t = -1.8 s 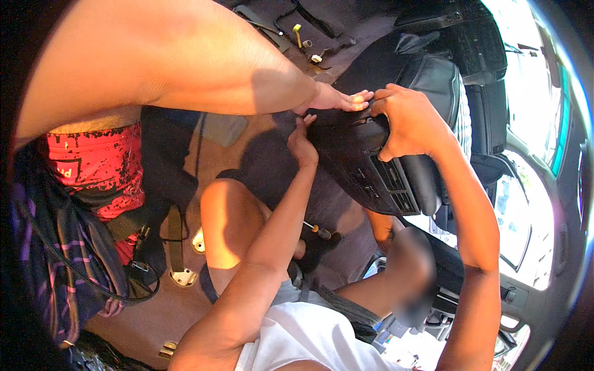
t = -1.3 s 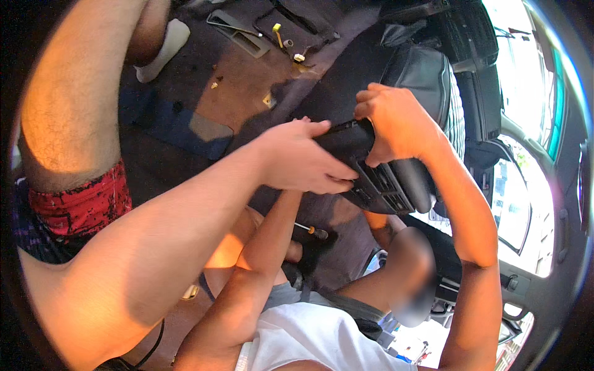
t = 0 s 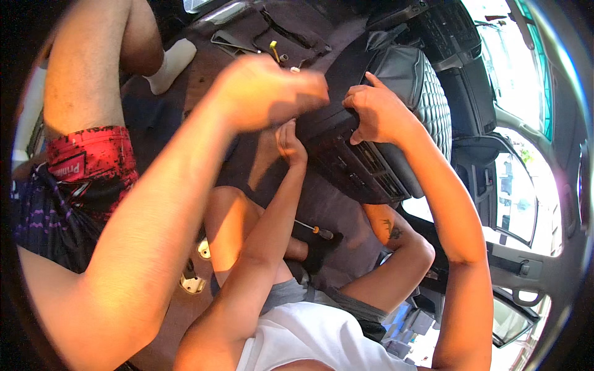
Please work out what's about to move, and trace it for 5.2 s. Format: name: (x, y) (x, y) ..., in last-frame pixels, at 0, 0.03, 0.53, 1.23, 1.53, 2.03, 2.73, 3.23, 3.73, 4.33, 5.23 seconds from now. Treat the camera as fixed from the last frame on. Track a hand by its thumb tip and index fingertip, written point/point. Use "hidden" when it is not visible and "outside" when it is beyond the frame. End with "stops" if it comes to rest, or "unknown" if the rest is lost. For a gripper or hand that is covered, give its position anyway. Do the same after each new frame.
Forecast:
black console air vent panel: (351, 165) (349, 165) (353, 164) (354, 170) (362, 173) (372, 177) (302, 147) (375, 179) (384, 186) (377, 190) (368, 174)
left hand: (300, 118)/(308, 118) (290, 119)/(295, 117) (283, 130)/(296, 125) (284, 119)/(293, 117) (302, 103)/(298, 98) (278, 92)/(278, 84) (287, 71)/(287, 69) (291, 85)/(293, 85) (320, 111)/(310, 98) (325, 116)/(315, 100) (308, 74)/(307, 75)
right hand: (356, 139)/(352, 111) (355, 138)/(351, 110) (283, 183)/(286, 175) (336, 217)/(338, 224) (394, 193)/(385, 179) (407, 194)/(403, 178) (407, 207)/(404, 191) (393, 187)/(391, 173) (393, 188)/(390, 179) (391, 186)/(391, 178) (404, 180)/(394, 164)

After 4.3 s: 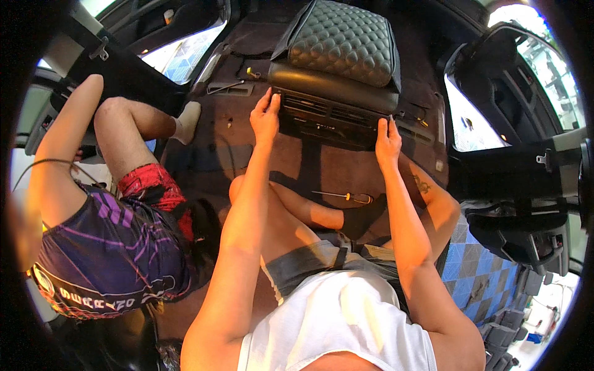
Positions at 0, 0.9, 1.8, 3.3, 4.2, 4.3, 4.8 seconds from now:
left hand: (276, 95)/(269, 90) (258, 77)/(265, 77) (269, 165)/(264, 160) (260, 164)/(264, 169) (256, 173)/(254, 173) (260, 176)/(254, 175) (269, 168)/(265, 167)
right hand: (382, 118)/(387, 113) (401, 108)/(388, 101) (408, 177)/(416, 182) (403, 195)/(415, 197) (401, 189)/(417, 189) (403, 186)/(420, 184) (403, 181)/(425, 176)

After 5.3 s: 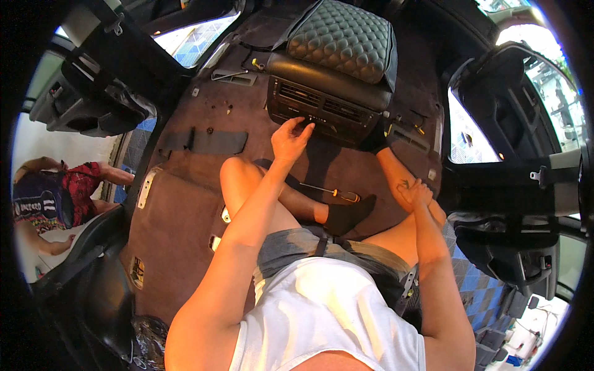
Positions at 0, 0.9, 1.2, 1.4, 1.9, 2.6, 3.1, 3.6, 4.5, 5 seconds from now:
yellow and black screwdriver: (333, 192) (333, 192) (333, 192) (333, 192) (333, 192) (332, 192) (314, 165) stops
left hand: (312, 124)/(299, 120) (306, 124)/(297, 120) (267, 118)/(262, 119) (268, 94)/(263, 94) (276, 83)/(267, 84) (256, 160)/(249, 158) (238, 162)/(234, 156) (190, 203)/(177, 194) (185, 200)/(177, 185) (194, 213)/(188, 192)
right hand: (397, 187)/(419, 183) (396, 186)/(416, 184) (397, 186)/(418, 182) (392, 173)/(408, 168) (369, 119)/(386, 116) (349, 201)/(353, 189) (340, 184)/(345, 169) (348, 200)/(354, 200) (294, 159)/(300, 154) (207, 92)/(206, 88)

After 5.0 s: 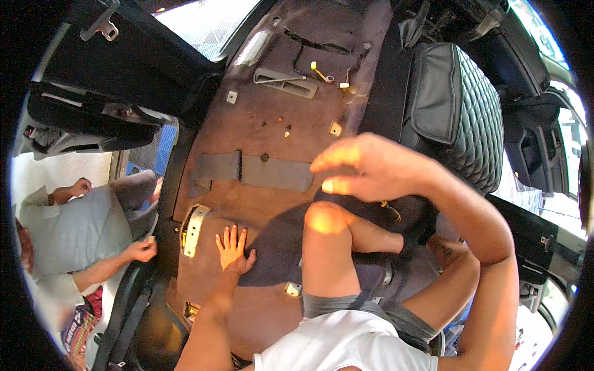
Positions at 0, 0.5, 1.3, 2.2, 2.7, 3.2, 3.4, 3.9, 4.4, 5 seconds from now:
left hand: (252, 251)/(243, 229) (249, 244)/(240, 223) (354, 172)/(347, 139) (429, 150)/(452, 109) (387, 181)/(393, 151) (365, 176)/(354, 145) (380, 177)/(364, 135) (377, 176)/(360, 139) (373, 174)/(354, 140) (414, 163)/(402, 159)
right hand: (334, 188)/(321, 170) (478, 267)/(479, 256) (471, 192)/(498, 178) (463, 173)/(492, 158) (449, 232)/(459, 216) (415, 219)/(436, 208) (420, 198)/(440, 192) (417, 195)/(433, 196) (381, 192)/(407, 181) (440, 179)/(438, 179)

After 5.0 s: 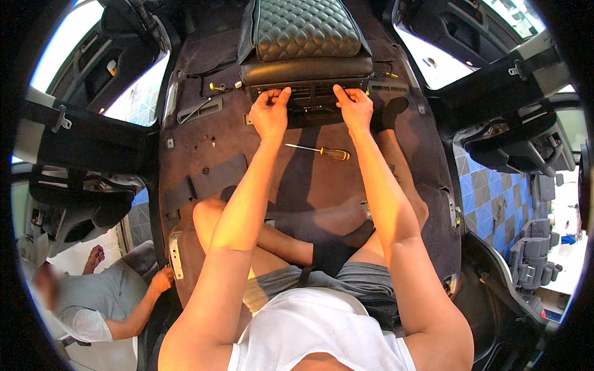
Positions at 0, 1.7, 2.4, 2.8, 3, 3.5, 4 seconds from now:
left hand: (287, 89)/(280, 95) (306, 92)/(290, 98) (229, 203)/(214, 202) (208, 197)/(207, 195) (215, 199)/(206, 194) (196, 232)/(191, 226) (222, 251)/(209, 238)
right hand: (334, 87)/(340, 92) (336, 91)/(354, 90) (386, 188)/(412, 173) (379, 185)/(406, 172) (378, 182)/(402, 169) (396, 179)/(415, 163) (404, 176)/(424, 161)

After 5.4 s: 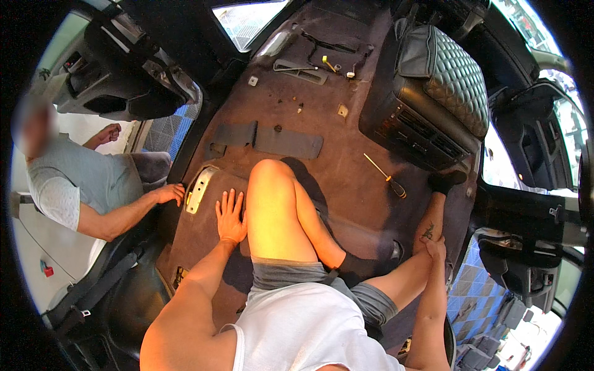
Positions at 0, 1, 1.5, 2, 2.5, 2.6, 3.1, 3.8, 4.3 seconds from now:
small metal bolt: (278, 128) (278, 128) (278, 128) (278, 128) (285, 125) (286, 125) (246, 147) (192, 233) (192, 233)
left hand: (246, 212)/(241, 193) (251, 211)/(246, 192) (255, 211)/(249, 193) (255, 172)/(252, 170) (288, 137)/(289, 128) (287, 137)/(289, 130) (253, 157)/(249, 156) (205, 244)/(189, 240) (218, 229)/(197, 217)
right hand: (423, 239)/(444, 237) (430, 237)/(448, 234) (430, 235)/(451, 231) (431, 237)/(450, 235) (432, 240)/(450, 240) (433, 241)/(450, 241) (434, 241)/(451, 241) (437, 237)/(454, 236) unknown

